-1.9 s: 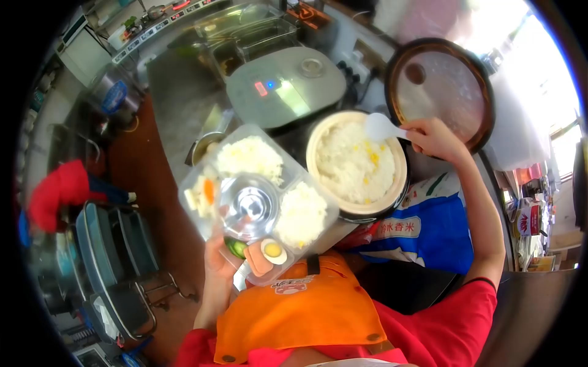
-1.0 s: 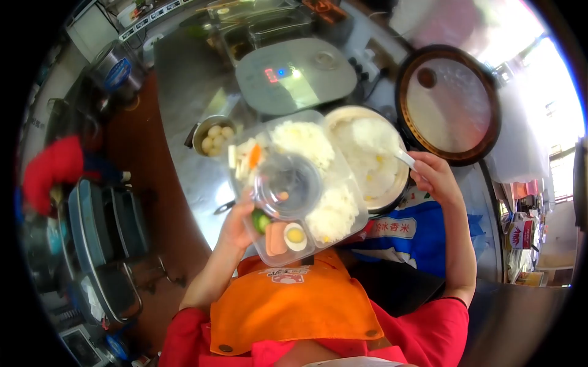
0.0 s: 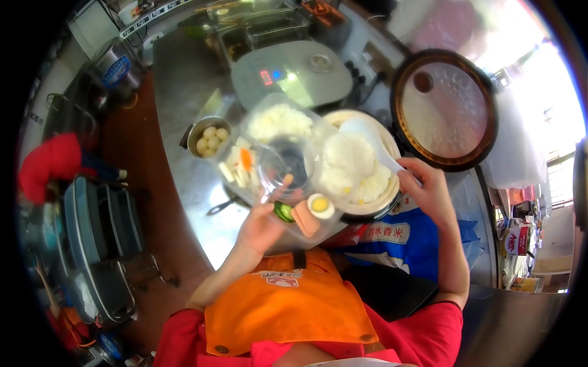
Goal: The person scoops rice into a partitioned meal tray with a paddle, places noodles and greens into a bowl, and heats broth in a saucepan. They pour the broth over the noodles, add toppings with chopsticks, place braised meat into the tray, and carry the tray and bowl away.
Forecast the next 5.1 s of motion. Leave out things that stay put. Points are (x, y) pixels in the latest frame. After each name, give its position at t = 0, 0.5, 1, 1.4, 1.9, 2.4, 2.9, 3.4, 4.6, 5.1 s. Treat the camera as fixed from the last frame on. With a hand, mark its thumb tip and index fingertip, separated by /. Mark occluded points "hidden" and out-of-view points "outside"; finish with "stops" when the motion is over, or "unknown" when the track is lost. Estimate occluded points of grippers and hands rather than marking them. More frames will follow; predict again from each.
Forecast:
white rice paddle: (371, 140) (382, 161) (348, 168) (364, 149) (364, 168) (348, 169) (355, 165) (357, 186) (354, 197) (348, 158)
left hand: (272, 207)/(274, 171) (281, 205)/(284, 170) (279, 209)/(279, 170) (275, 210)/(277, 173) (271, 209)/(276, 172) (267, 209)/(272, 173) (269, 209)/(274, 173) (272, 209)/(276, 173) (260, 202)/(270, 171) (259, 205)/(268, 172)
right hand: (401, 175)/(397, 164) (380, 208)/(384, 186) (361, 221)/(361, 199) (387, 193)/(382, 174) (394, 211)/(389, 192) (389, 211)/(377, 193) (407, 203)/(393, 183) (392, 225)/(382, 210) (393, 226)/(384, 217) (390, 177)/(380, 169)

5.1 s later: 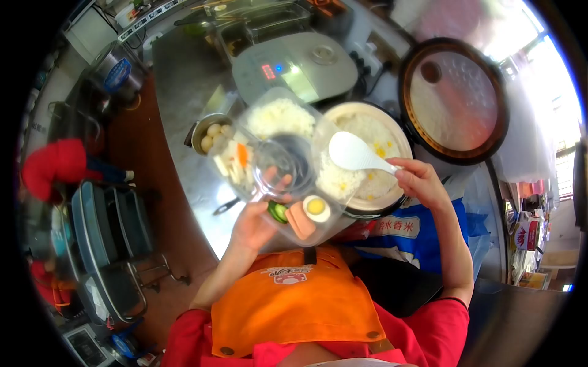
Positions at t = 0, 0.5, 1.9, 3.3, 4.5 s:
clear partitioned meal tray: (288, 165) (289, 165) (281, 177) (305, 186) (311, 182)
white rice paddle: (356, 153) (355, 178) (393, 119) (394, 131) (358, 145)
left hand: (266, 205)/(274, 171) (264, 203)/(275, 170) (233, 194)/(262, 177) (264, 199)/(288, 181) (269, 198)/(293, 178)
right hand: (399, 172)/(389, 164) (397, 202)/(387, 192) (417, 125)/(412, 119) (420, 159)/(411, 148) (386, 197)/(378, 174)

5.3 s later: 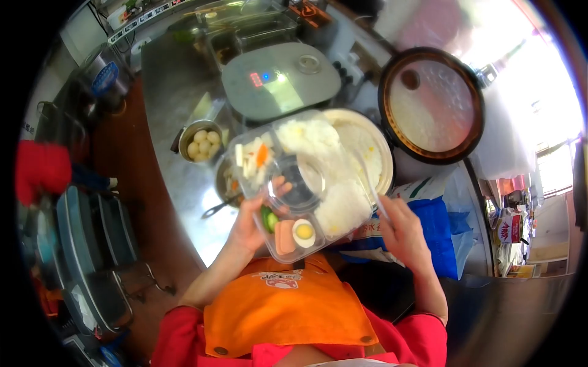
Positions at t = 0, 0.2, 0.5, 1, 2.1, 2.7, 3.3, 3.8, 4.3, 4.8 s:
clear partitioned meal tray: (300, 184) (295, 183) (297, 185) (294, 184) (259, 188) (251, 202) (256, 195) (300, 192) stops
white rice paddle: (366, 174) (348, 180) (357, 170) (342, 171) (383, 137) (342, 170) (356, 169) (356, 141) (322, 157) (340, 149)
left hand: (258, 198)/(280, 180) (256, 197)/(277, 180) (257, 198)/(278, 180) (254, 200)/(275, 181) (206, 210)/(227, 178) (204, 217)/(219, 200) (209, 212)/(226, 180) (257, 196)/(278, 177) (257, 197)/(279, 180) (257, 199)/(280, 183)
right hand: (384, 218)/(381, 196) (366, 225)/(362, 204) (384, 213)/(379, 192) (388, 205)/(375, 190) (421, 160)/(409, 157) (369, 176)/(357, 174) (384, 181)/(373, 175) (383, 182)/(381, 162) (368, 201)/(353, 180) (371, 192)/(361, 170)

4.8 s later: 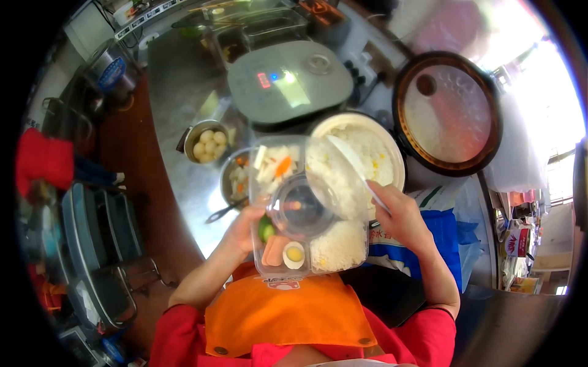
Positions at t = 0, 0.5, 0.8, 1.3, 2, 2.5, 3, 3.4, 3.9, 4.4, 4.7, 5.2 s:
white rice paddle: (351, 160) (356, 152) (347, 164) (368, 178) (352, 172) (356, 210) (347, 174) (333, 160) (367, 183) (352, 186) (368, 189) (368, 184)
right hand: (381, 205)/(372, 183) (386, 205)/(378, 181) (380, 210)/(370, 189) (394, 227)/(387, 207) (401, 194)/(387, 185) (399, 234)/(392, 223) (390, 191)/(381, 184) (382, 161)/(371, 160) (412, 196)/(400, 194) (393, 207)/(380, 202) (402, 217)/(390, 211) (402, 215)/(392, 207)

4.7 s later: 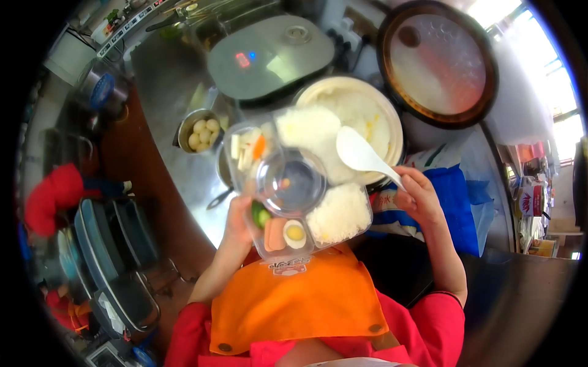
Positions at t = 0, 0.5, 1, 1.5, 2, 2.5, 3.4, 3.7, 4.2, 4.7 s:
clear partitioned meal tray: (296, 183) (296, 182) (293, 186) (294, 190) (297, 188) (294, 194) (207, 248) (209, 244) (218, 247) (216, 250)
white rice paddle: (362, 153) (360, 147) (316, 131) (321, 135) (367, 189) (368, 219) (337, 132) (374, 130) (388, 128) (373, 137)
left hand: (247, 198)/(267, 170) (249, 198)/(269, 171) (251, 204)/(273, 179) (252, 205)/(274, 181) (255, 202)/(276, 169) (250, 215)/(266, 173) (200, 291)/(183, 273) (206, 290)/(190, 275) (210, 288)/(204, 279) (205, 294)/(195, 291)
right hand: (403, 179)/(389, 174) (403, 177)/(390, 170) (372, 137)/(359, 135) (373, 132)/(361, 134) (417, 207)/(405, 199) (434, 237)/(419, 223) (373, 142)/(371, 141) (395, 129)/(385, 124) (407, 129)/(396, 123) (400, 140)/(390, 139)

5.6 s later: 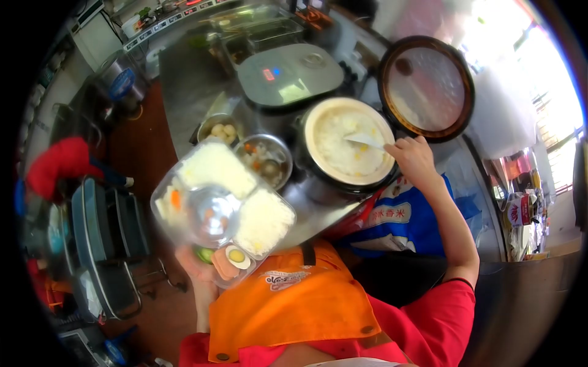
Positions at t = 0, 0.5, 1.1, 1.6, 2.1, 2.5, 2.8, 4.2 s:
clear partitioned meal tray: (221, 211) (203, 199) (187, 231) (171, 265) (116, 236) (108, 191) (128, 125) hidden
white rice paddle: (367, 140) (334, 138) (337, 133) (464, 52) (423, 103) (311, 131) (171, 90) hidden
round black rice cooker lid: (425, 89) (425, 89) (425, 89) (437, 99) (394, 127) (369, 145) (369, 145) hidden
left hand: (205, 244)/(200, 230) (164, 224)/(182, 195) (165, 254)/(170, 236) (152, 299)/(153, 273) (103, 257)/(109, 239) (96, 201)/(105, 188) (115, 133)/(124, 124) (130, 6)/(132, 5)
right hand: (401, 157)/(392, 150) (364, 152)/(357, 147) (358, 143)/(361, 145) (473, 85)/(475, 78) (403, 131)/(397, 138) (295, 175)/(302, 177) (167, 117)/(168, 123) (169, 11)/(169, 11)

